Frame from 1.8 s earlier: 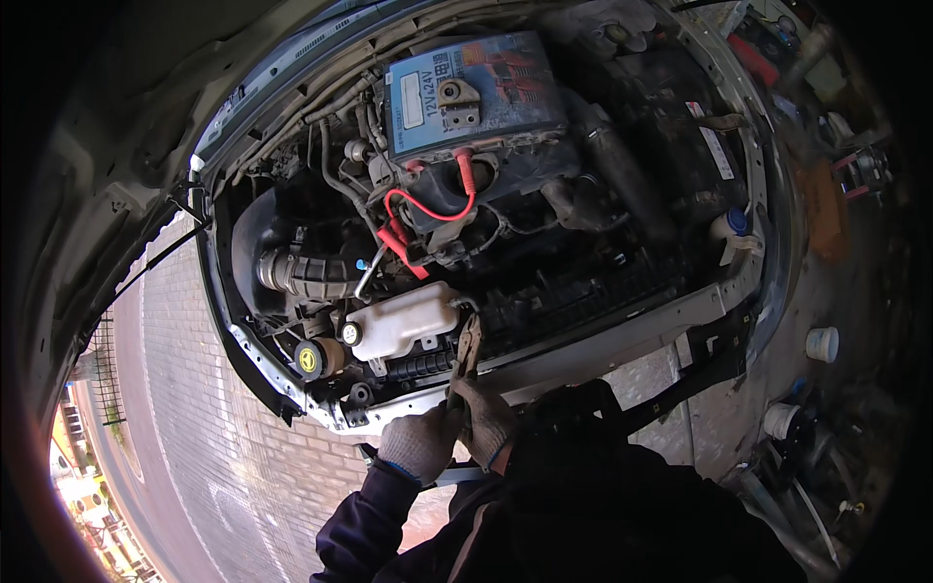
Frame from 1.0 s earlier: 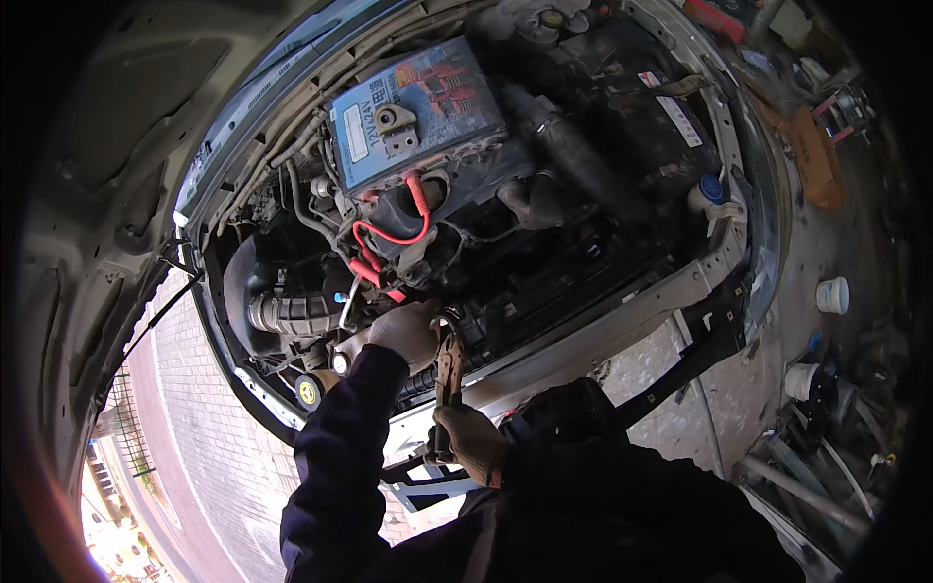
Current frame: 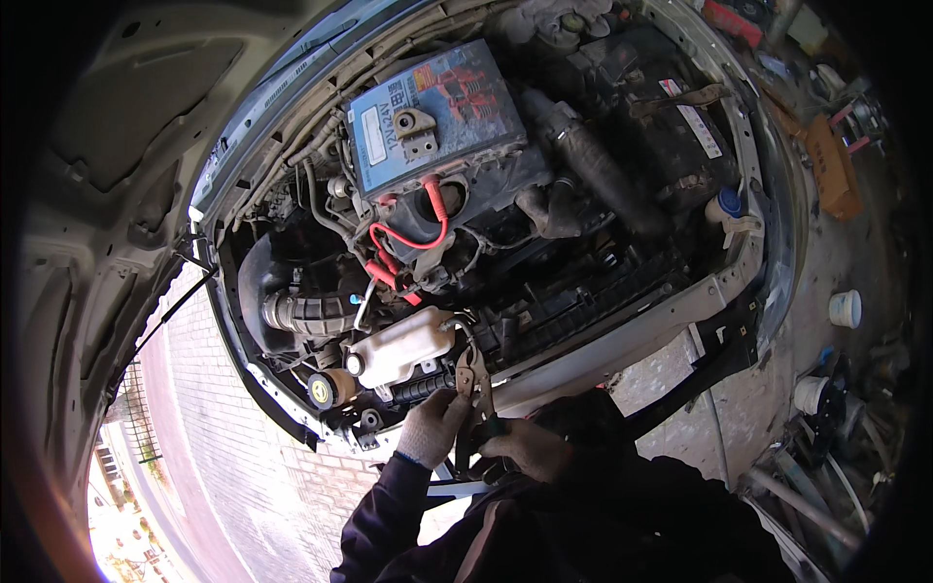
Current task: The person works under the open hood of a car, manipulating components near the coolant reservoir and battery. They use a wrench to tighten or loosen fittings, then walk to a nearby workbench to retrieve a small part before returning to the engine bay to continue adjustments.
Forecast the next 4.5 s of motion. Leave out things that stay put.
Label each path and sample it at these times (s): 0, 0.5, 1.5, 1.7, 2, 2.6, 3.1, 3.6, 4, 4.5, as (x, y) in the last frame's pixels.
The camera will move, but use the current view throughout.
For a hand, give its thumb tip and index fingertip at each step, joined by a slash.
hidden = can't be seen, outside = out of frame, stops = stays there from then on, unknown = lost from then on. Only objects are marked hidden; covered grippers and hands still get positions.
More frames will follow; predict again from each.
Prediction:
locking pliers with green handles: (472, 394) (442, 410) (457, 458) (468, 458) (474, 454) hidden hidden hidden hidden (464, 449)
left hand: (460, 397)/(454, 396) (439, 446)/(449, 443) (418, 472)/(409, 457) (440, 465)/(432, 453) (454, 455)/(447, 448) (481, 455)/(466, 435) (498, 458)/(485, 436) (501, 451)/(484, 425) (496, 448)/(484, 425) (477, 441)/(465, 430)
right hand: (481, 451)/(466, 454) (488, 484)/(458, 469) (491, 503)/(478, 503) (499, 496)/(485, 498) (495, 489)/(495, 481) (459, 482)/(455, 463) (470, 475)/(484, 459) (463, 486)/(492, 458) (460, 473)/(497, 462) (452, 468)/(494, 461)

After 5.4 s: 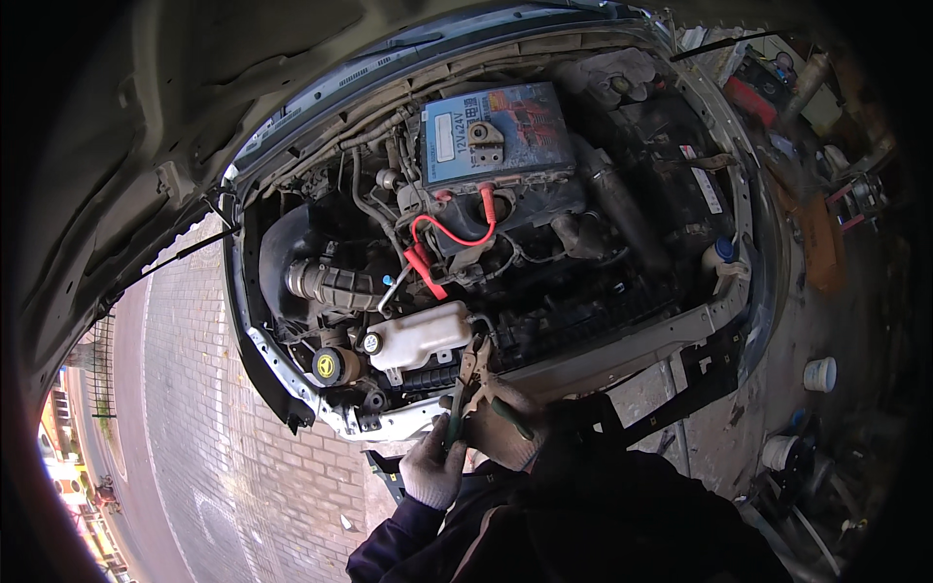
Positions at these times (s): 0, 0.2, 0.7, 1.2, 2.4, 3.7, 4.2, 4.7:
locking pliers with green handles: (471, 382) (468, 377) (461, 373) (444, 370) (420, 372) (453, 357) stops
left hand: (456, 441)/(442, 418) (444, 428)/(437, 410) (430, 406)/(431, 396) (419, 395)/(422, 387) (411, 387)/(399, 374) (419, 380)/(414, 385) (419, 372)/(413, 383) (431, 377)/(417, 386)
right hand: (491, 376)/(457, 380) (468, 372)/(452, 383) (457, 352)/(439, 362) (451, 343)/(433, 359) (437, 344)/(419, 365) (496, 332)/(486, 318) (501, 369)/(478, 303) (501, 366)/(487, 310)

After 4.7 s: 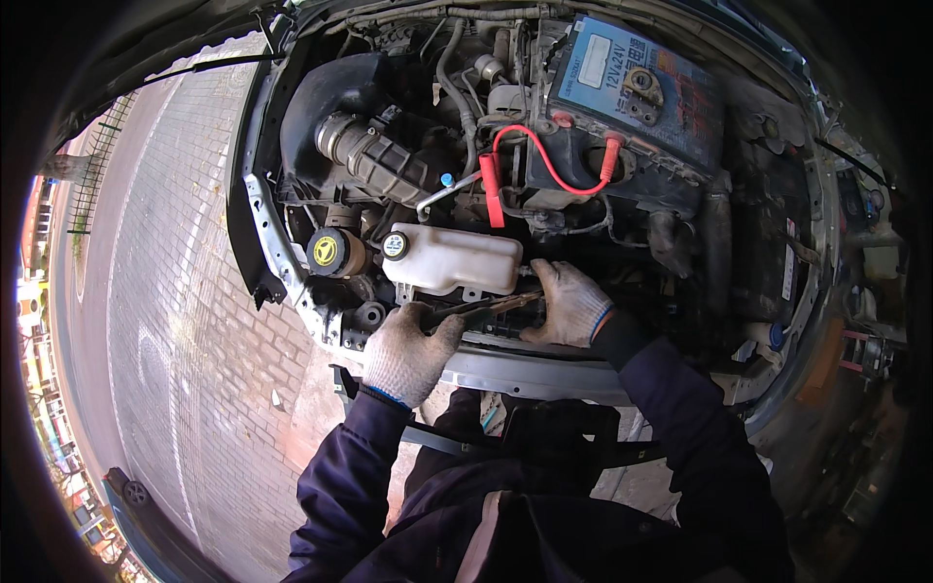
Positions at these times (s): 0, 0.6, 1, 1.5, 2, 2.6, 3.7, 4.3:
locking pliers with green handles: (481, 309) (489, 304) (490, 299) (482, 296) (460, 303) (448, 318) (700, 372) hidden
left hand: (457, 320)/(429, 318) (469, 304)/(428, 301) (470, 295)/(419, 301) (464, 309)/(420, 303) (452, 316)/(415, 312) (405, 313)/(404, 320) (380, 376)/(389, 379) (389, 377)/(397, 369)
right hand: (528, 331)/(538, 263) (528, 332)/(538, 262) (512, 319)/(533, 274) (489, 281)/(448, 290) (481, 294)/(438, 300) (487, 305)/(442, 315) (691, 381)/(686, 370) (775, 345)/(803, 346)

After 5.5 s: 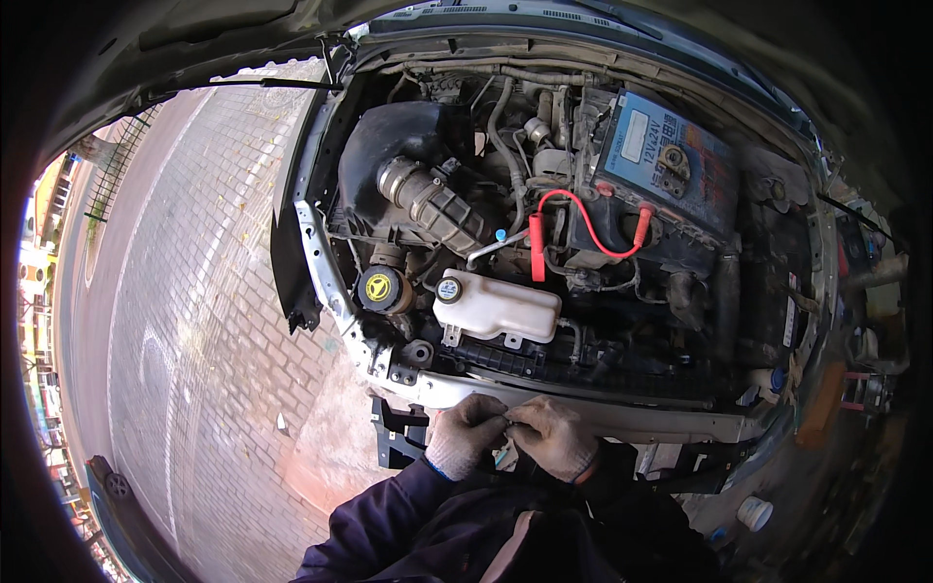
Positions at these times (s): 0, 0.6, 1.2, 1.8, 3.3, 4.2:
small metal bolt: (507, 418) (611, 333) hidden hidden hidden hidden
left hand: (502, 420)/(502, 413) (471, 337)/(416, 283) (452, 339)/(424, 281) (455, 335)/(433, 286) (478, 308)/(451, 287) (480, 308)/(452, 290)
right hand: (513, 428)/(512, 415) (611, 336)/(615, 330) (586, 331)/(590, 326) (531, 352)/(535, 351) stops

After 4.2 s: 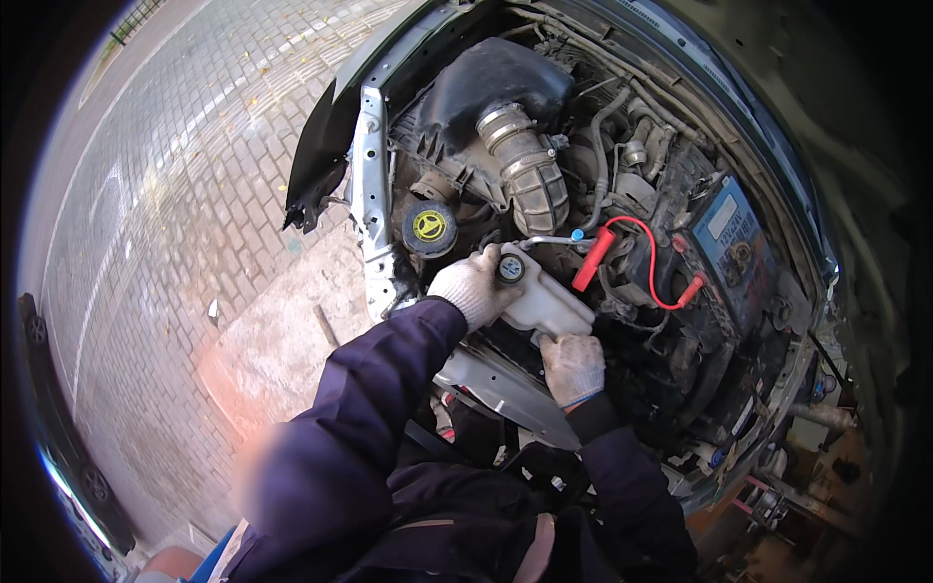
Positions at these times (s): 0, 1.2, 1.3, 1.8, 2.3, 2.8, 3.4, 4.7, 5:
left hand: (519, 291)/(492, 259) (514, 343)/(567, 292) (510, 345)/(565, 294) (506, 341)/(555, 300) stops
right hand: (547, 350)/(550, 349) (539, 355)/(540, 346) (537, 355)/(539, 347) (537, 354)/(538, 347) (539, 348)/(538, 348) (531, 343)/(534, 346) stops

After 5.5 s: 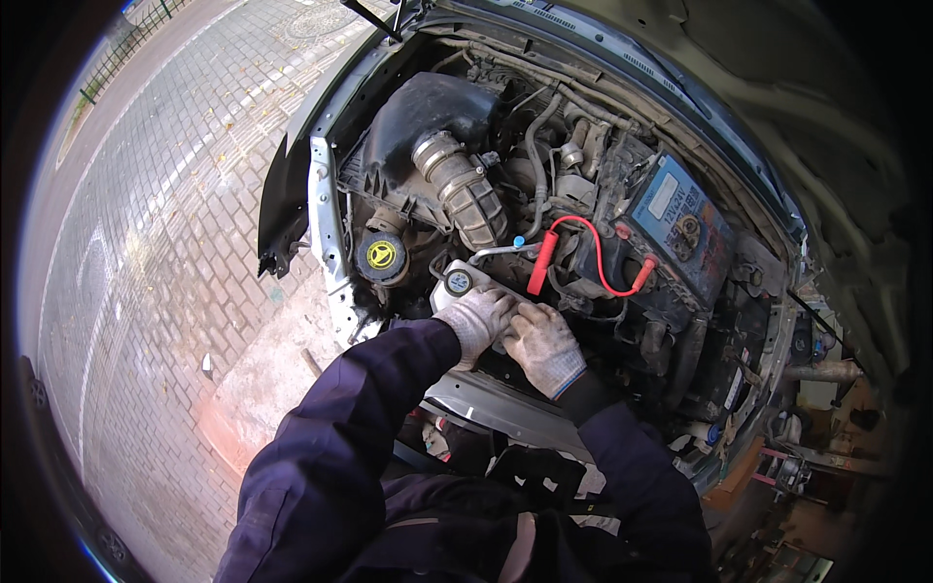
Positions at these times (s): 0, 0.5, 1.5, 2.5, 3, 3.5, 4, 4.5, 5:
right hand: (511, 348)/(512, 339) (501, 346)/(503, 335) (498, 342)/(510, 305) (495, 346)/(502, 306) (499, 344)/(504, 309) (498, 341)/(502, 320) (500, 342)/(502, 311) (498, 338)/(504, 300) (496, 336)/(504, 298)

